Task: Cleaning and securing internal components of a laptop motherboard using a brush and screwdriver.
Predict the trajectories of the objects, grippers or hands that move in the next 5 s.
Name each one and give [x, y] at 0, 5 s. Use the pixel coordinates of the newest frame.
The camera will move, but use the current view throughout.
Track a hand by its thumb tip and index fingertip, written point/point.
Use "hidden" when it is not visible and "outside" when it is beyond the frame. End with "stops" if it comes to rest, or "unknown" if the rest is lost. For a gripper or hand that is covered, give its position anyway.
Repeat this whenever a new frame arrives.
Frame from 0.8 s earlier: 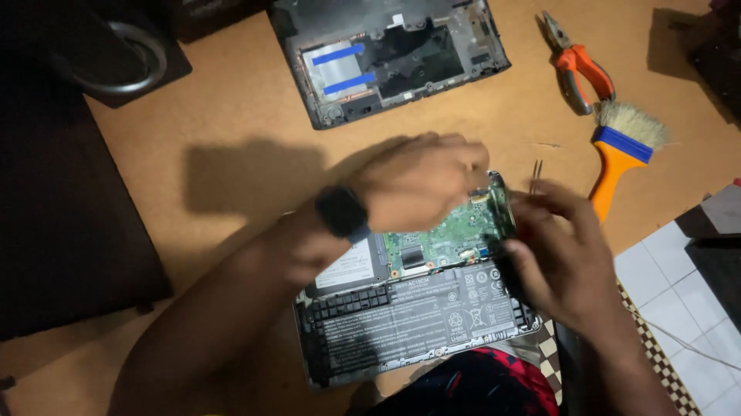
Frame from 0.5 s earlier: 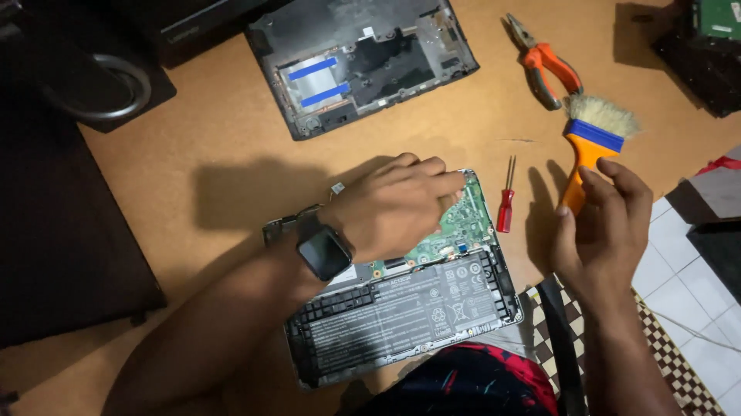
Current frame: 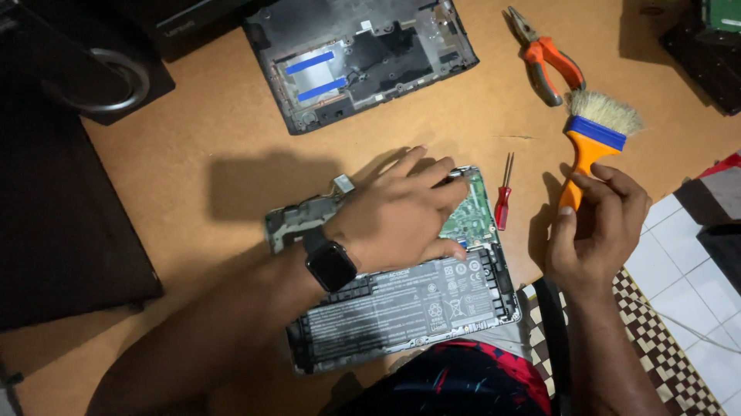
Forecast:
green motherboard: [461, 215] [412, 223]
left hand: [461, 263]/[445, 207] [281, 341]/[264, 343]
right hand: [572, 203]/[580, 176] [582, 193]/[575, 186]

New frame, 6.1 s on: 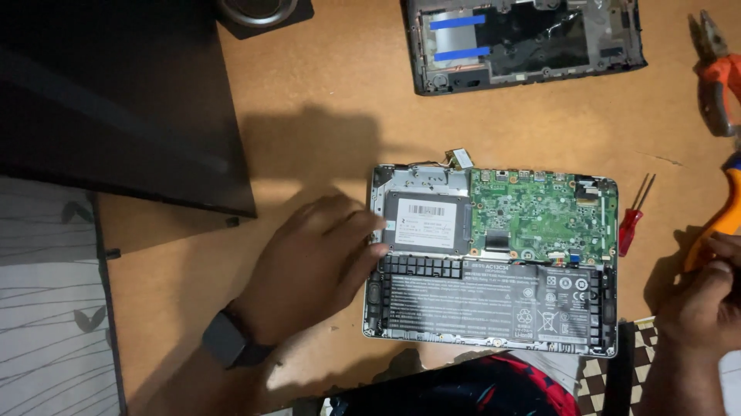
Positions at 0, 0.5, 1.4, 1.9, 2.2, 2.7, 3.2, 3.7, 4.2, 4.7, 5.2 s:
small wireless card with white label: [460, 158] [461, 158] [459, 174] [456, 179] [456, 177] [454, 181] [458, 182] stops
left hand: [385, 245]/[378, 234] [454, 169]/[437, 173] [456, 194]/[445, 176] [451, 189]/[460, 165] [452, 186]/[461, 165] [453, 193]/[463, 168] [456, 196]/[466, 168] [457, 197]/[467, 172] [446, 183]/[463, 167] [448, 187]/[458, 171] [446, 186]/[450, 182]
right hand: [686, 246]/[696, 256] [713, 257]/[709, 247] [694, 262]/[697, 245] [694, 262]/[707, 248] [690, 266]/[701, 248] [702, 267]/[703, 247] [697, 269]/[704, 245] [706, 273]/[707, 243] [702, 258]/[707, 248] [645, 276]/[637, 273] [631, 283]/[625, 263]

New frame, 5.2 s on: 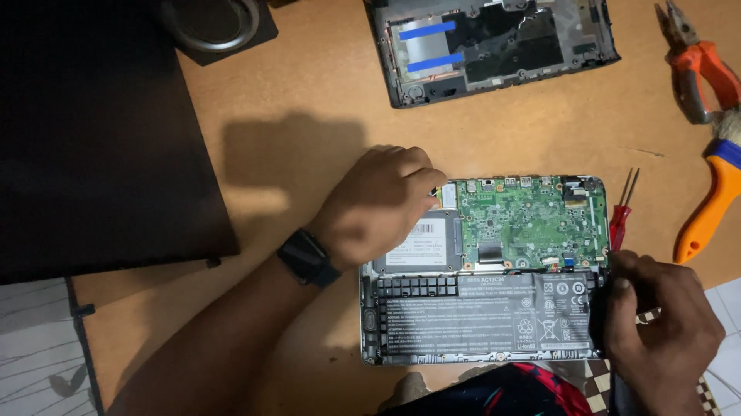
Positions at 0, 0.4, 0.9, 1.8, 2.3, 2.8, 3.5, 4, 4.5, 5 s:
left hand: [433, 199]/[436, 193] [428, 203]/[439, 183] [434, 199]/[436, 187] [442, 185]/[442, 193] [445, 193]/[437, 190] stops
right hand: [628, 279]/[620, 260] [628, 278]/[619, 261] [627, 278]/[621, 261] [637, 281]/[619, 261] [639, 281]/[619, 261] [636, 281]/[617, 269] [646, 282]/[636, 258] [635, 276]/[628, 241] [635, 278]/[633, 243] [637, 280]/[634, 245]

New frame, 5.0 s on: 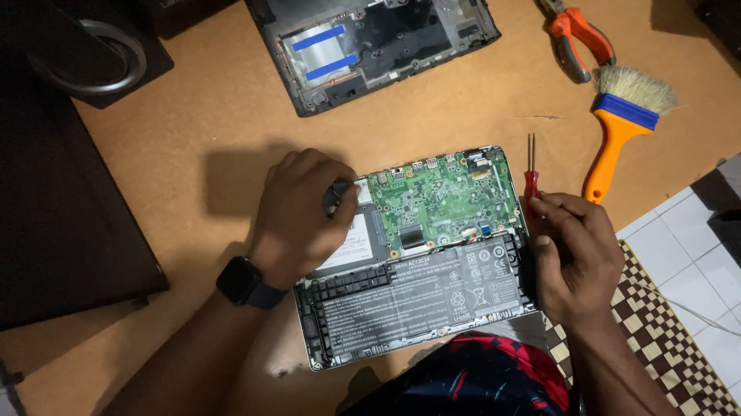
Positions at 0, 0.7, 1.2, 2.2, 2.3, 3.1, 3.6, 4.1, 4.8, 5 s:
small red screwdriver: [531, 178] [531, 178] [531, 178] [531, 178] [531, 178] [531, 178] [532, 178] [619, 205] [570, 236] [559, 234]
right hand: [546, 236]/[537, 205] [545, 237]/[537, 207] [545, 238]/[536, 205] [547, 238]/[536, 206] [548, 238]/[537, 206] [552, 210]/[550, 189] [532, 197]/[542, 183] [636, 210]/[637, 204] [582, 236]/[585, 228] [573, 235]/[578, 226]

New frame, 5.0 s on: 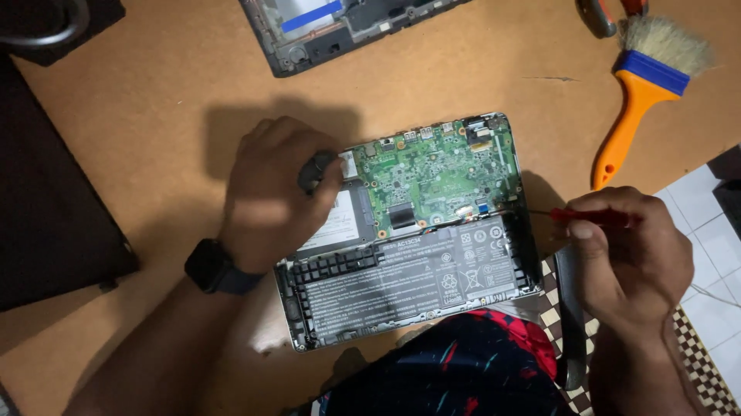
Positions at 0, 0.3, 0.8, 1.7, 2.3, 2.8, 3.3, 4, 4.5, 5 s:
small red screwdriver: [565, 215] [566, 215] [553, 192] [436, 125] [405, 136] [379, 146] [405, 130] [410, 125] [417, 111] [418, 104]
left hand: [338, 163]/[338, 159] [337, 165]/[335, 162] [338, 164]/[337, 155] [339, 164]/[339, 155] [339, 163]/[339, 159] [388, 144]/[395, 153] [406, 141]/[406, 134] [410, 143]/[407, 137] [416, 143]/[413, 138] [407, 135]/[412, 131]
right hand: [580, 216]/[586, 206] [579, 211]/[589, 202] [553, 194]/[566, 179] [429, 130]/[436, 118] [457, 134]/[418, 145] [416, 154]/[388, 144] [415, 115]/[398, 112] [411, 139]/[397, 99] [412, 126]/[405, 83] [410, 110]/[407, 84]

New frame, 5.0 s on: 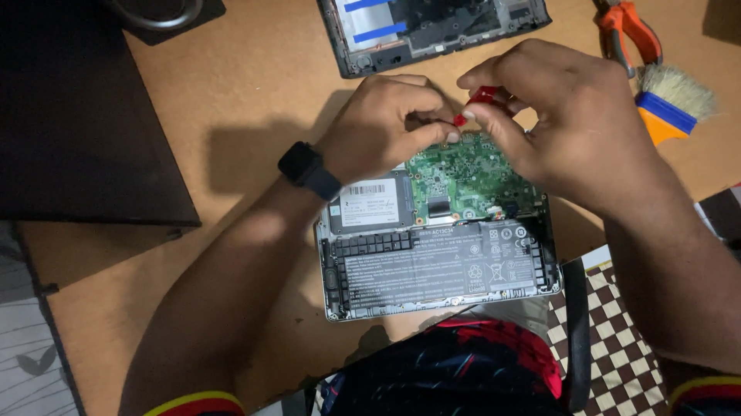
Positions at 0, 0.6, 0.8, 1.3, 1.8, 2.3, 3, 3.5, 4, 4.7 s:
small red screwdriver: [472, 105] [409, 106] [405, 102] [402, 104] [401, 103] [401, 105] [400, 118] hidden hidden [387, 134]
left hand: [457, 133]/[460, 130] [393, 131]/[381, 141] [391, 129]/[377, 141] [387, 132]/[365, 146] [385, 130]/[367, 143] [382, 133]/[360, 146] [375, 139]/[392, 141] [384, 138]/[387, 147] stops
right hand: [468, 107]/[469, 86] [408, 111]/[410, 94] [408, 109]/[403, 86] [407, 109]/[401, 90] [397, 108]/[396, 86] [390, 120]/[394, 97] [384, 134]/[411, 110] [373, 122]/[408, 117] [370, 136]/[418, 128] [401, 140]/[387, 120]

